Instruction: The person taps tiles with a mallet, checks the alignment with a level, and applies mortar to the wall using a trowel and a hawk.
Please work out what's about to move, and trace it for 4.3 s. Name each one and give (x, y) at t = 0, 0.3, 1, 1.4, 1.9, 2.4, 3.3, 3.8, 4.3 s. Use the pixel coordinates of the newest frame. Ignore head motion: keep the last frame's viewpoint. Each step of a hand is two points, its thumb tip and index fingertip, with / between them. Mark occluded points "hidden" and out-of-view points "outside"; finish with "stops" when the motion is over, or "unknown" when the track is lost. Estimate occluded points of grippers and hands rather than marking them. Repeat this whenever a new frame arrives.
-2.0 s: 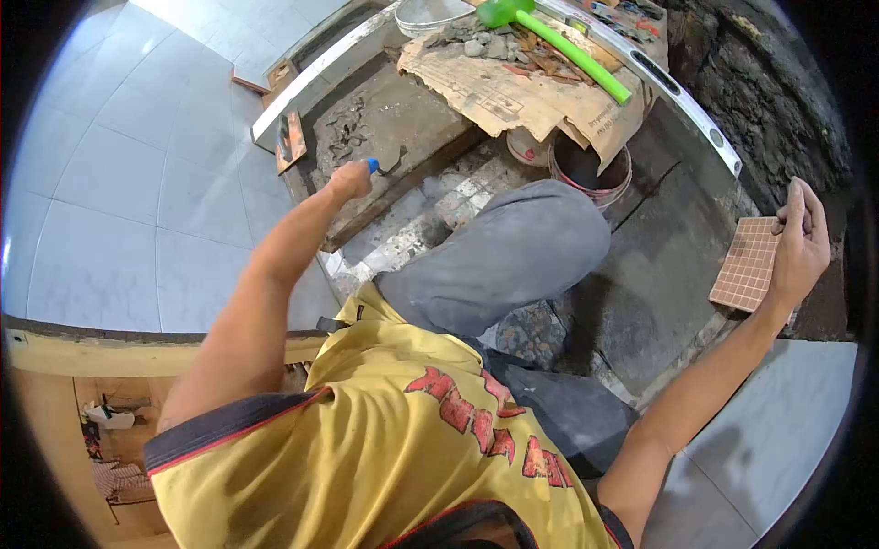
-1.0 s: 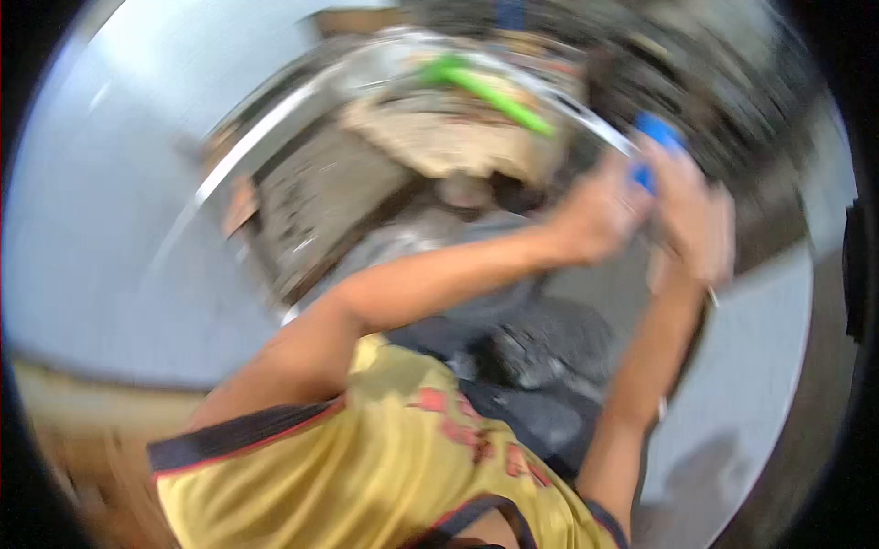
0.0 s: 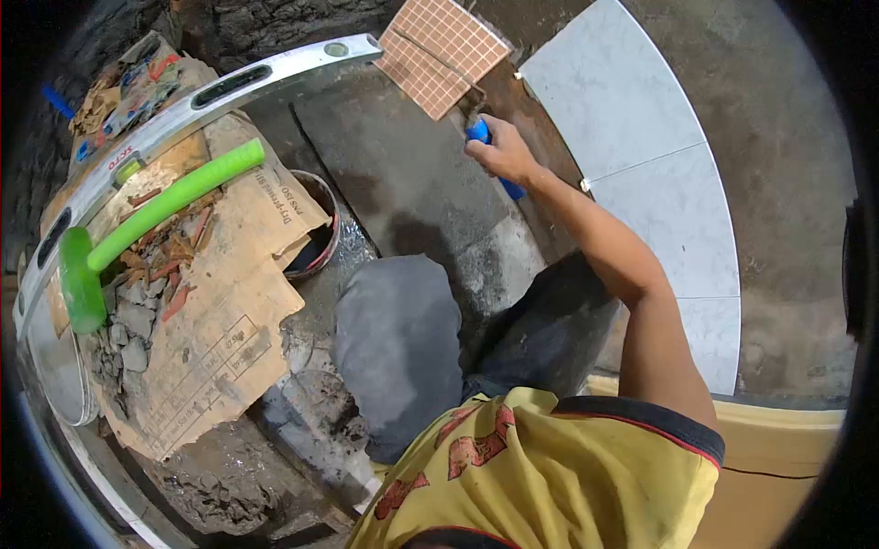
blue-handled pointed trowel: (475, 110) (529, 112) (658, 138) (605, 59) (543, 29) (537, 27) outside outside (635, 159)
rectangular mortar hawk (flat float): hidden hidden (469, 30) (484, 125) (484, 129) (476, 126) (482, 106) (508, 70) (510, 95)
left hand: (163, 462)/(170, 465) (109, 437)/(114, 433) outside (463, 114)/(474, 110) (476, 125)/(484, 122) (461, 123)/(472, 119) (465, 103)/(480, 99) (490, 53)/(511, 53) (486, 73)/(504, 72)
right hand: (469, 146)/(478, 142) (512, 151)/(521, 152) (632, 143)/(624, 145) (618, 88)/(627, 77) (571, 39)/(566, 28) (553, 20)/(545, 17) outside (738, 29)/(727, 5) (627, 189)/(633, 168)

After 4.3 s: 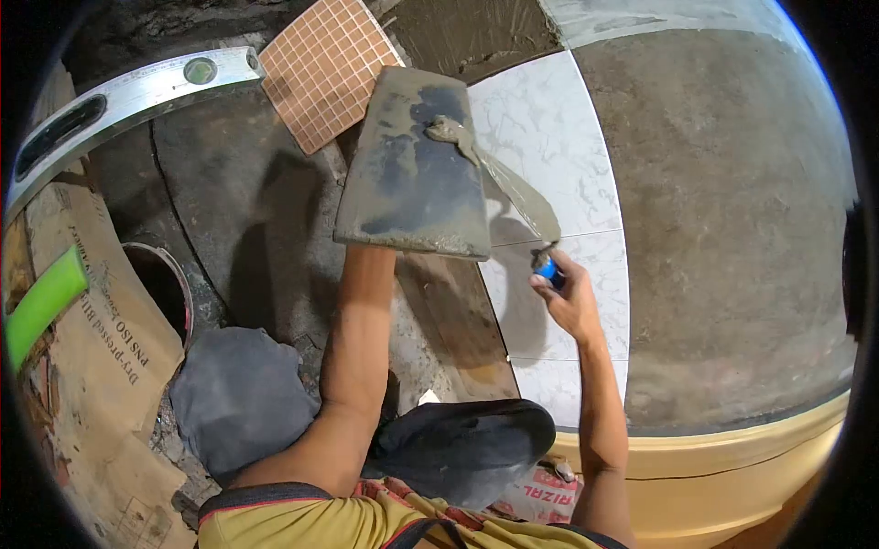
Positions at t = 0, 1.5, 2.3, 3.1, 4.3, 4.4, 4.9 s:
blue-handled pointed trowel: (544, 247) (441, 52) (492, 4) (643, 99) (416, 110) (416, 113) (451, 93)
rectangular mortar hawk (flat float): (415, 167) (340, 166) (344, 171) (407, 163) (331, 167) (324, 168) (322, 170)
left hand: (390, 130)/(411, 128) (315, 162)/(334, 156) (319, 164)/(336, 158) (390, 124)/(409, 114) (309, 160)/(321, 151) (306, 157)/(316, 147) (313, 142)/(317, 132)
right hand: (530, 281)/(539, 256) (469, 48)/(467, 42) outside (660, 152)/(656, 119) (392, 121)/(401, 125) (392, 126)/(405, 132) (428, 109)/(448, 108)

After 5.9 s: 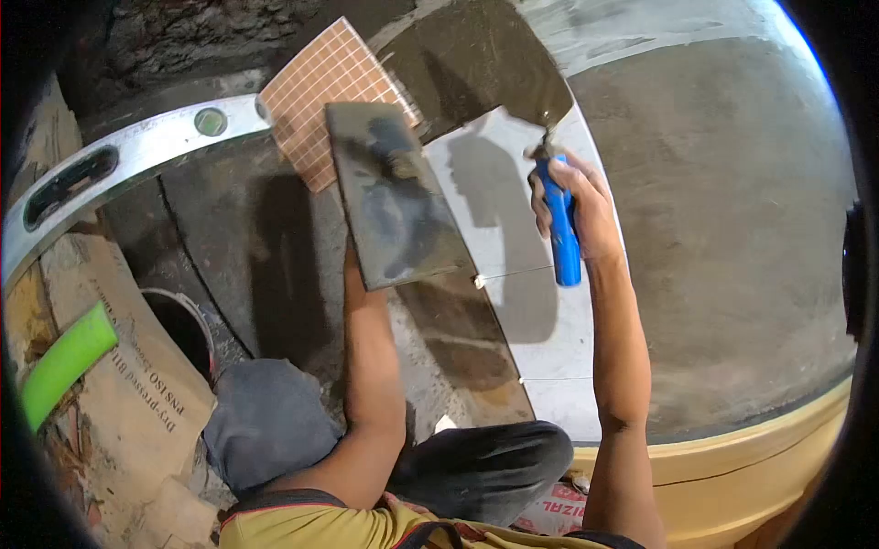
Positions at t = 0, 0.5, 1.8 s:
blue-handled pointed trowel: (547, 144) (479, 258) (522, 52)
rectangular mortar hawk (flat float): (394, 195) (367, 216) (356, 213)
left hand: (389, 195)/(372, 173) (355, 221)/(336, 199) (353, 209)/(333, 186)
right hand: (553, 161)/(527, 161) (510, 250)/(483, 278) (546, 45)/(551, 39)

